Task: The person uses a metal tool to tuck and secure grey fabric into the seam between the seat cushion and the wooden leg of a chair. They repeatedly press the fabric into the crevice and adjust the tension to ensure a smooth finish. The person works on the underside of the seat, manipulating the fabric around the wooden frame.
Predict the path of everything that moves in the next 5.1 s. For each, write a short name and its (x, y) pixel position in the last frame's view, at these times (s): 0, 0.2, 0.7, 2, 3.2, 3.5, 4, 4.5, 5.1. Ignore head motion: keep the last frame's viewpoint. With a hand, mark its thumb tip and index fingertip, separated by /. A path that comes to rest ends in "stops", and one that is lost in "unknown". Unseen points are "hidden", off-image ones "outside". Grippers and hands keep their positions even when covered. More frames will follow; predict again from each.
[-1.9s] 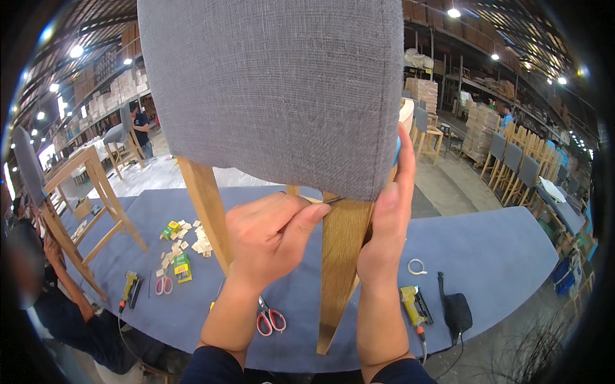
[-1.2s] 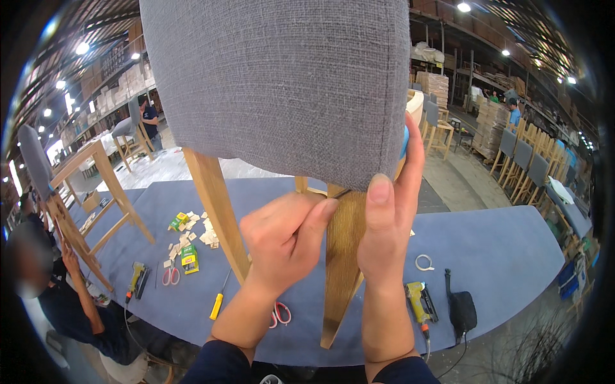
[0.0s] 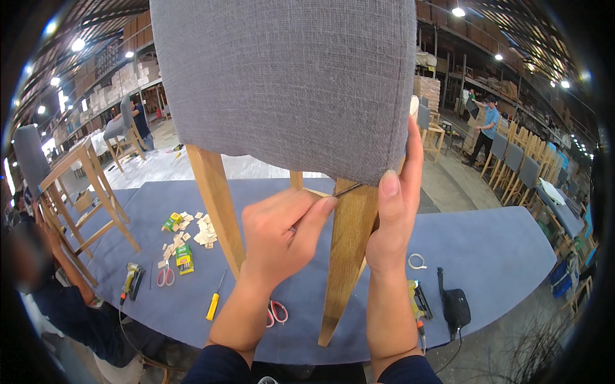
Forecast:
left hand: (329, 198)/(320, 210) (336, 194)/(324, 210) (336, 197)/(328, 208) (315, 209)/(321, 199) (327, 193)/(327, 191) (318, 206)/(319, 202) (326, 195)/(326, 192) (320, 201)/(319, 196) (325, 199)/(324, 194)
right hand: (384, 168)/(410, 120) (389, 174)/(405, 121) (382, 176)/(407, 124) (401, 184)/(391, 167) (388, 179)/(386, 172) (384, 190)/(415, 144) (374, 161)/(403, 107) (382, 157)/(398, 106) (381, 158)/(401, 102)

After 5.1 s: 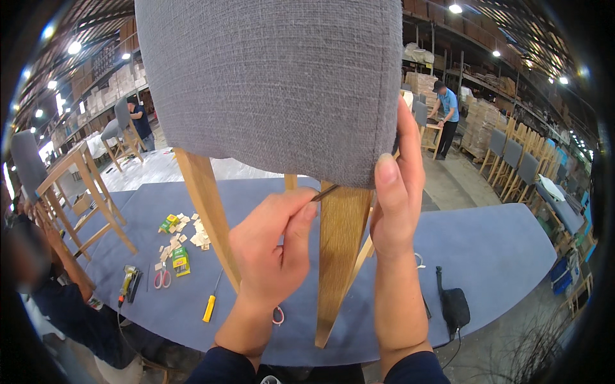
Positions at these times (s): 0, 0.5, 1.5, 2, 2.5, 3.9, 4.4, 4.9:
wooden chair with grey fabric backrest: (281, 134) (280, 136) (281, 139) (280, 139) (285, 145) (270, 139) (264, 144) (271, 152)
thin metal tucking tool: (322, 195) (326, 198) (338, 192) (330, 187) (337, 198) (323, 177) (404, 295) (446, 276)
left hand: (310, 203)/(309, 198) (313, 207)/(311, 206) (335, 191)/(316, 198) (327, 186)/(312, 196) (323, 202)/(311, 208) (294, 188)/(288, 187) (352, 310)/(369, 294) (354, 193)/(354, 170)
right hand: (366, 160)/(390, 98) (361, 165)/(386, 99) (355, 167)/(385, 105) (349, 176)/(386, 105) (403, 181)/(395, 109) (361, 178)/(395, 98) (372, 303)/(371, 273) (443, 286)/(431, 285)

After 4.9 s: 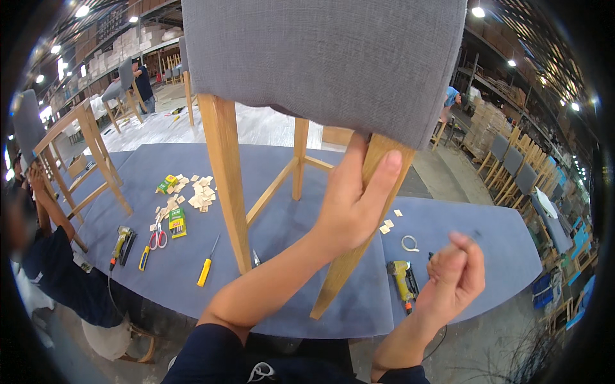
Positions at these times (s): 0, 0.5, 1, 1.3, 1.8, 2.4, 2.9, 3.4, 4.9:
wooden chair with grey fabric backrest: (312, 106) (333, 110) (335, 110) (337, 108) (340, 112) (337, 108) (335, 110) stops
thin metal tucking tool: (461, 245) (426, 173) (431, 171) (431, 173) (434, 166) (429, 167) (443, 202) (499, 266) (434, 187)
left hand: (390, 155)/(385, 137) (364, 115)/(426, 152) (393, 125)/(420, 168) (395, 124)/(418, 173) (389, 123)/(421, 170) (384, 121)/(424, 151) (374, 120)/(422, 165) (388, 138)/(420, 164) (401, 138)/(415, 165)
right hand: (459, 254)/(447, 253) (432, 186)/(442, 199) (434, 179)/(434, 180) (434, 183)/(436, 182) (439, 173)/(443, 173) (429, 176)/(432, 178) (433, 198)/(444, 198) (506, 287)/(501, 256) (440, 203)/(444, 190)

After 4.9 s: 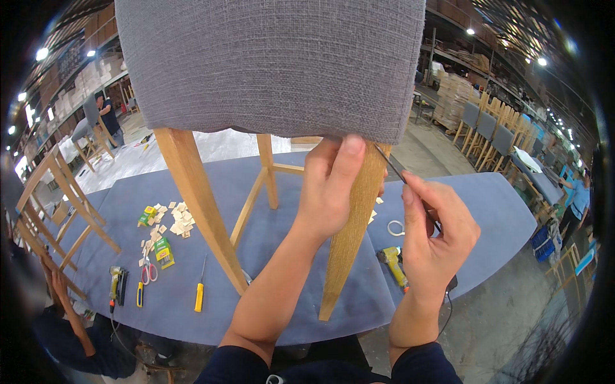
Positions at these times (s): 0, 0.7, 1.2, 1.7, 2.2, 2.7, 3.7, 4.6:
wooden chair with grey fabric backrest: (275, 115) (278, 116) (281, 118) (286, 127) (290, 133) (277, 129) (279, 123) (277, 123)
thin metal tucking tool: (400, 176) (394, 167) (403, 207) (377, 222) (355, 234) (376, 192) (377, 159) (362, 167)
left hand: (351, 132)/(376, 156) (334, 119)/(380, 147) (333, 185)/(319, 187) (332, 138)/(354, 97) (327, 143)/(337, 60) (333, 123)/(393, 59) (356, 138)/(405, 77) (310, 105)/(352, 55)
right hand: (409, 190)/(411, 177) (398, 179)/(397, 164) (398, 216)/(390, 217) (342, 261)/(335, 244) (343, 244)/(349, 236) (382, 206)/(383, 206) (378, 166)/(388, 174) (375, 181)/(380, 183)

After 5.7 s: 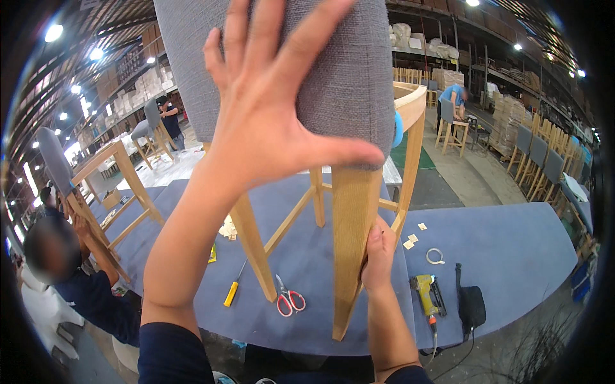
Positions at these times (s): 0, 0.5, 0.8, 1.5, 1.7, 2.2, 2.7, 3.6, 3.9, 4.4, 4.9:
wooden chair with grey fabric backrest: (300, 144) (304, 141) (298, 146) (283, 156) (283, 151) (278, 150) (283, 150) (298, 186) stops
thin metal tucking tool: hidden hidden hidden (312, 186) (309, 166) (309, 156) (320, 177) (252, 314) (243, 332) hidden hidden
left hand: (360, 131)/outside (351, 188)/(318, 54) (246, 143)/(217, 60) (267, 128)/(217, 116) (274, 134)/(219, 113) (276, 141)/(229, 112) (304, 165)/(216, 118) (310, 351)/(311, 342) (243, 333)/(244, 327) (211, 305)/(211, 301) (238, 281)/(234, 273)
right hand: (374, 225)/(349, 215) (370, 238)/(347, 218) (330, 242)/(323, 226) (320, 192)/(325, 197) (316, 177)/(322, 186) (311, 157)/(317, 166) (323, 185)/(329, 191) (287, 359)/(292, 350) (298, 360)/(306, 341) (331, 328)/(333, 318) (317, 329)/(330, 308)

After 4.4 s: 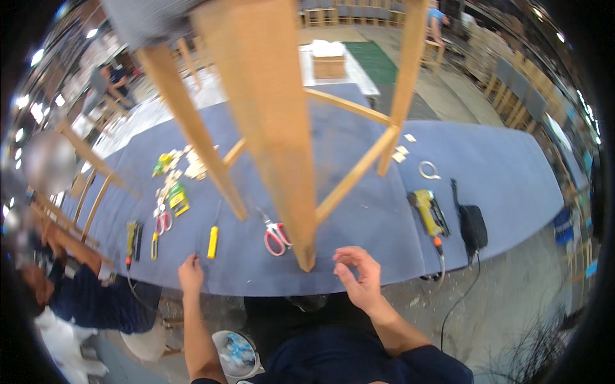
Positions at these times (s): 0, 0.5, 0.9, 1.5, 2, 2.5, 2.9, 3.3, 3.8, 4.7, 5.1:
wooden chair with grey fabric backrest: (274, 96) (274, 96) (248, 53) (195, 44) (249, 19) (209, 2) (180, 22) (248, 84) (274, 97) (267, 87) (266, 87)
left hand: (198, 260)/(197, 255) (220, 224)/(214, 216) (285, 249)/(289, 236) (218, 254)/(219, 234) (197, 132)/(203, 125) (194, 137)/(205, 95) (67, 140)/(111, 101) (203, 149)/(220, 138) (233, 191)/(237, 202) (282, 181)/(253, 187) (279, 177)/(247, 182)
right hand: (339, 265)/(339, 253) (325, 271)/(336, 242) (244, 212)/(275, 148) (260, 216)/(280, 166) (316, 189)/(341, 154) outside/(417, 30) outside (359, 68)/(382, 62) (373, 98)/(386, 81) (454, 204)/(456, 207) (455, 204)/(459, 207)

